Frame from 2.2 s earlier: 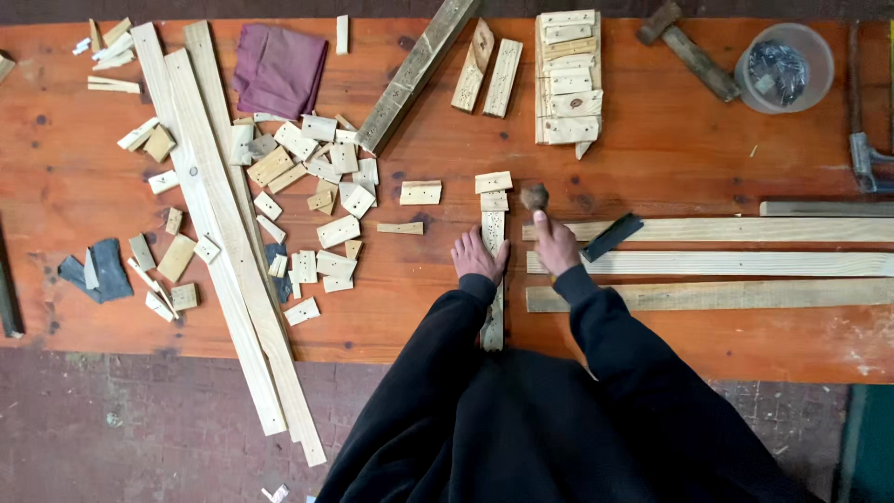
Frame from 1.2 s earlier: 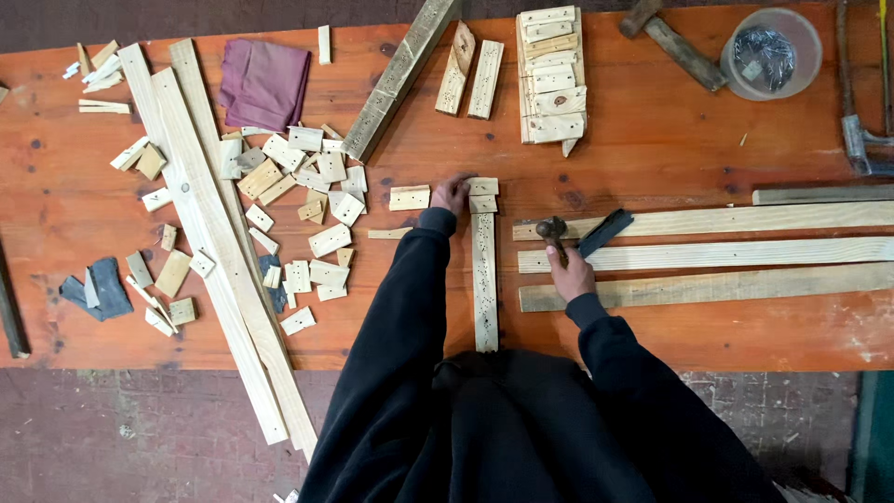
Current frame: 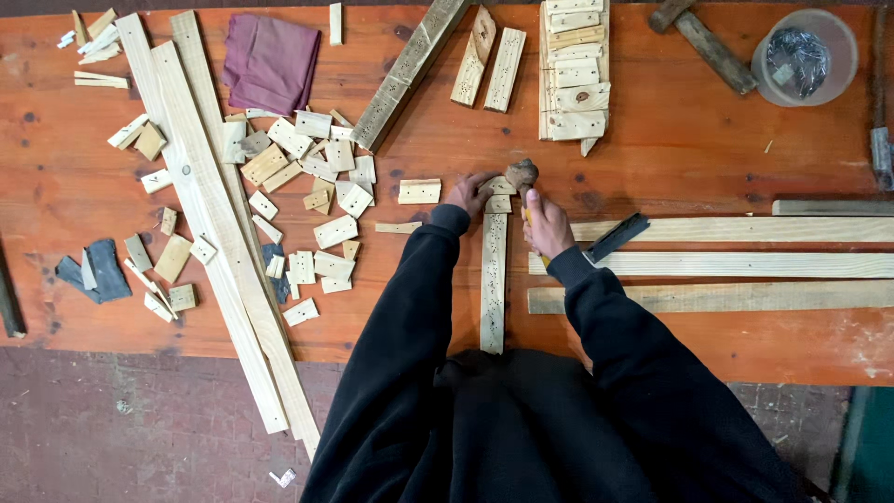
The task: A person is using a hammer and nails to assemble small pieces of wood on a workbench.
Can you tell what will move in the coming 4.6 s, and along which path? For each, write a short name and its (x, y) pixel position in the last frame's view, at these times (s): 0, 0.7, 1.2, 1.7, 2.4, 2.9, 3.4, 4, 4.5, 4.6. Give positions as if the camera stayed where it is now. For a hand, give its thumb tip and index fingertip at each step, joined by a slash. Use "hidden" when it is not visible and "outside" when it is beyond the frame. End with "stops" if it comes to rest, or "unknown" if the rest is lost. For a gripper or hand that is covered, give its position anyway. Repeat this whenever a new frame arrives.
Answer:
ball-peen hammer with yellow handle: (525, 189) (518, 187) (523, 187) (532, 185) (525, 202) (547, 213) (530, 208) (500, 211) (507, 223) (517, 226)
left hand: (495, 188)/(499, 170) (494, 185)/(499, 169) (494, 190)/(498, 176) (495, 189)/(497, 173) (495, 189)/(501, 172) (503, 191)/(499, 176) (500, 217)/(491, 168) (486, 218)/(491, 175) (483, 215)/(493, 174) (494, 221)/(492, 173)
right hand: (532, 187)/(524, 220) (532, 185)/(521, 220) (538, 189)/(521, 223) (543, 185)/(525, 218) (537, 203)/(531, 236) (556, 212)/(545, 247) (540, 212)/(540, 241) (510, 217)/(517, 220) (516, 228)/(528, 240) (528, 231)/(532, 239)

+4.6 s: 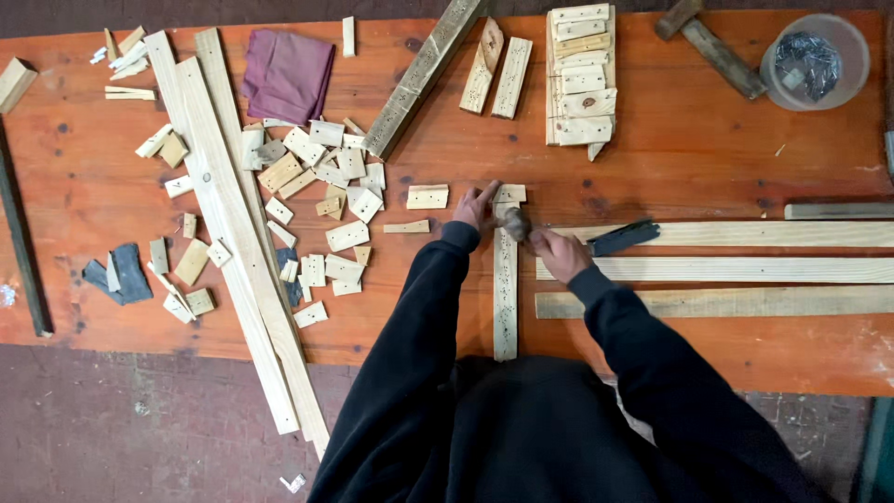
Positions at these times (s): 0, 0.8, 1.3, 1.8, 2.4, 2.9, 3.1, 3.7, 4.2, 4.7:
ball-peen hammer with yellow handle: (522, 229) (570, 251) (567, 248) (562, 260) (571, 254) stops
small tan wood block: (328, 207) (328, 207) (328, 207) (328, 207) (328, 207) (328, 207) (328, 207) (330, 222) (466, 242) (504, 240)
left hand: (500, 226)/(498, 178) (500, 262)/(484, 232) (509, 283)/(505, 262) (508, 289)/(504, 271) (436, 272)/(434, 257) (331, 228)/(322, 212) (324, 222)/(309, 194) (340, 224)/(335, 209) (456, 248)/(458, 234) (493, 246)/(493, 230)
right hand: (533, 233)/(537, 242) (564, 269)/(576, 271) (559, 267)/(573, 266) (563, 275)/(572, 271) (474, 293)/(482, 287) (400, 290)/(411, 289) (400, 293)/(413, 292) (421, 287)/(430, 284) (492, 268)/(498, 257) (519, 248)/(521, 235)

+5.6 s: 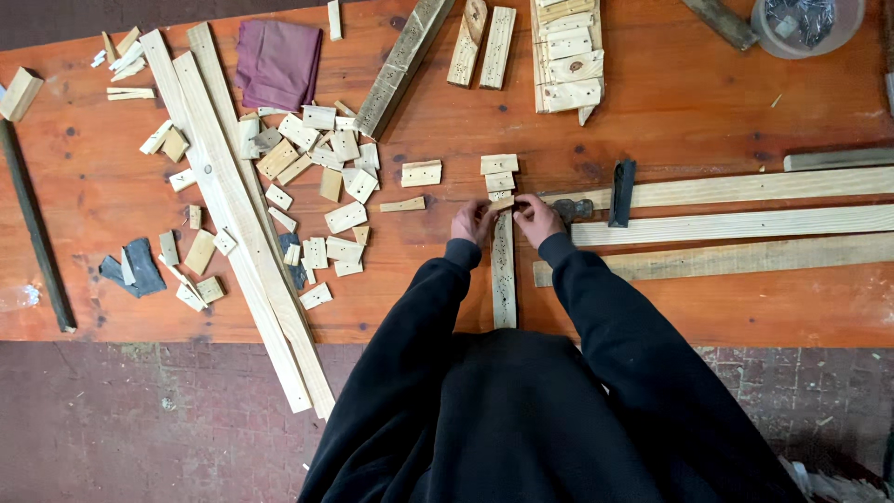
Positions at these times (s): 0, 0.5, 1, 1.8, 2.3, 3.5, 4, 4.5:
left hand: (496, 210)/(489, 204) (494, 200)/(492, 208) (510, 216)/(507, 223) (503, 204)/(493, 194) (498, 201)/(491, 195) (498, 201)/(490, 198) stops
right hand: (519, 212)/(519, 200) (516, 211)/(521, 199) (507, 208)/(508, 183) (521, 206)/(521, 186) stops

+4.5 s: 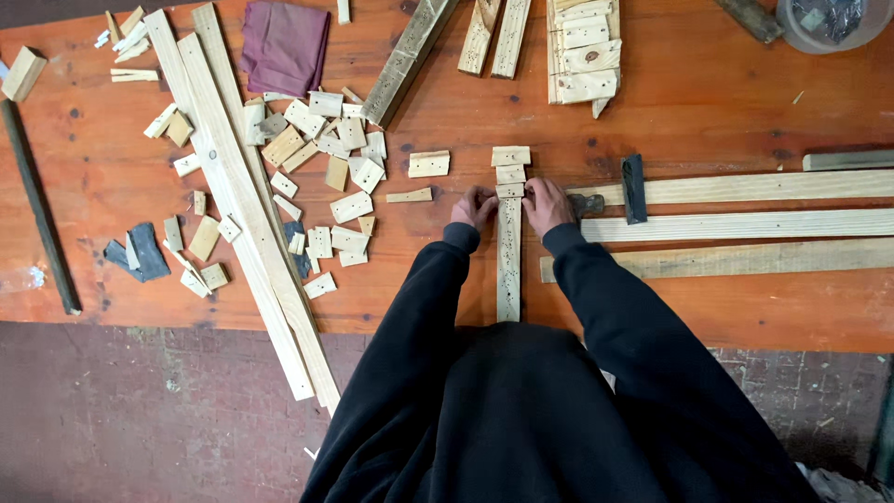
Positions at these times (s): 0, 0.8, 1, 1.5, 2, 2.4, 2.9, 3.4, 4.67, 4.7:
left hand: (499, 198)/(492, 194) (513, 218)/(507, 217) (536, 224)/(529, 220) (661, 181)/(647, 183) (781, 102)/(769, 103) (788, 71)/(776, 74) (780, 73)/(769, 74) (775, 84)/(763, 86) (756, 133)/(750, 126) (748, 141)/(741, 133)
right hand: (526, 198)/(528, 187) (560, 249)/(562, 245) (575, 249)/(577, 246) (703, 196)/(706, 185) (834, 85)/(849, 72) (856, 23)/(864, 12) outside outside (768, 125)/(772, 124) (753, 136)/(757, 134)

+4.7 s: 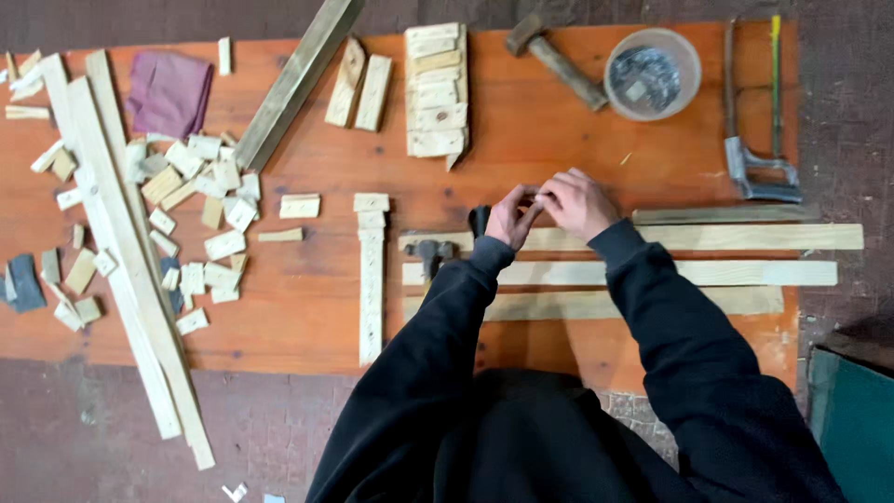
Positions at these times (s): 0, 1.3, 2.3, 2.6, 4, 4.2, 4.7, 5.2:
ball-peen hammer with yellow handle: (430, 258) (430, 258) (430, 258) (427, 266) (385, 241) stops
left hand: (545, 201)/(542, 194) (367, 235)/(368, 232) (370, 233)/(373, 231) (370, 233)/(374, 232) (376, 233)/(376, 230) (374, 233)/(374, 230) (375, 234)/(376, 230) (364, 238)/(362, 230)
right hand: (542, 197)/(545, 196) (414, 281)/(421, 283) (416, 282)/(425, 281) (412, 283)/(430, 280) (372, 256)/(396, 270) stops

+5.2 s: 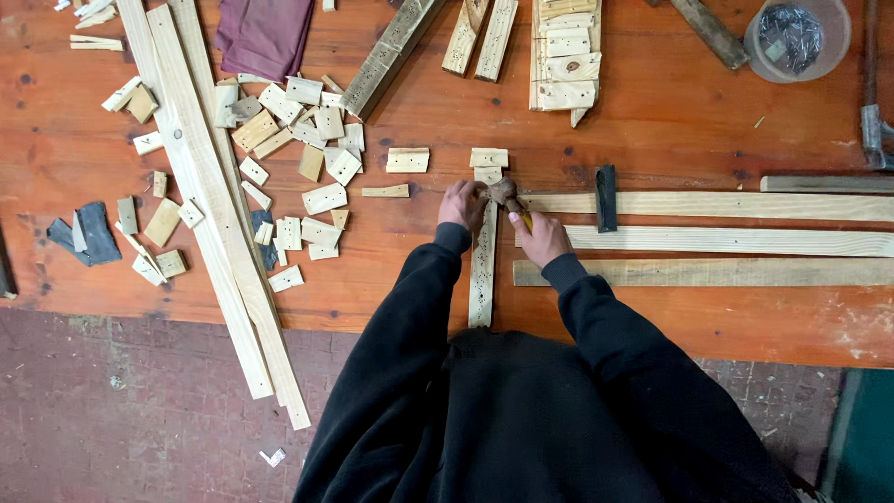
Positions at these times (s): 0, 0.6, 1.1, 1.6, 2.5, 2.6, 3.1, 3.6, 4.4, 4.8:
ball-peen hammer with yellow handle: (511, 201) (505, 201) (505, 199) (531, 206) (561, 223) (560, 223) (561, 230) stops
left hand: (485, 198)/(483, 190) (494, 232)/(469, 232) (494, 230)/(470, 231) (495, 229)/(472, 229) (500, 221)/(469, 220) (500, 225)/(470, 221) (495, 247)/(468, 237) (488, 257)/(468, 237) (376, 245)/(368, 231) (329, 239)/(310, 216)
right hand: (513, 216)/(530, 233) (507, 217)/(524, 237) (506, 212)/(521, 229) (530, 221)/(537, 233) (560, 254)/(573, 239) (560, 258)/(572, 238) (568, 271)/(572, 244) (546, 270)/(548, 255) (388, 249)/(392, 244) (357, 253)/(362, 246)

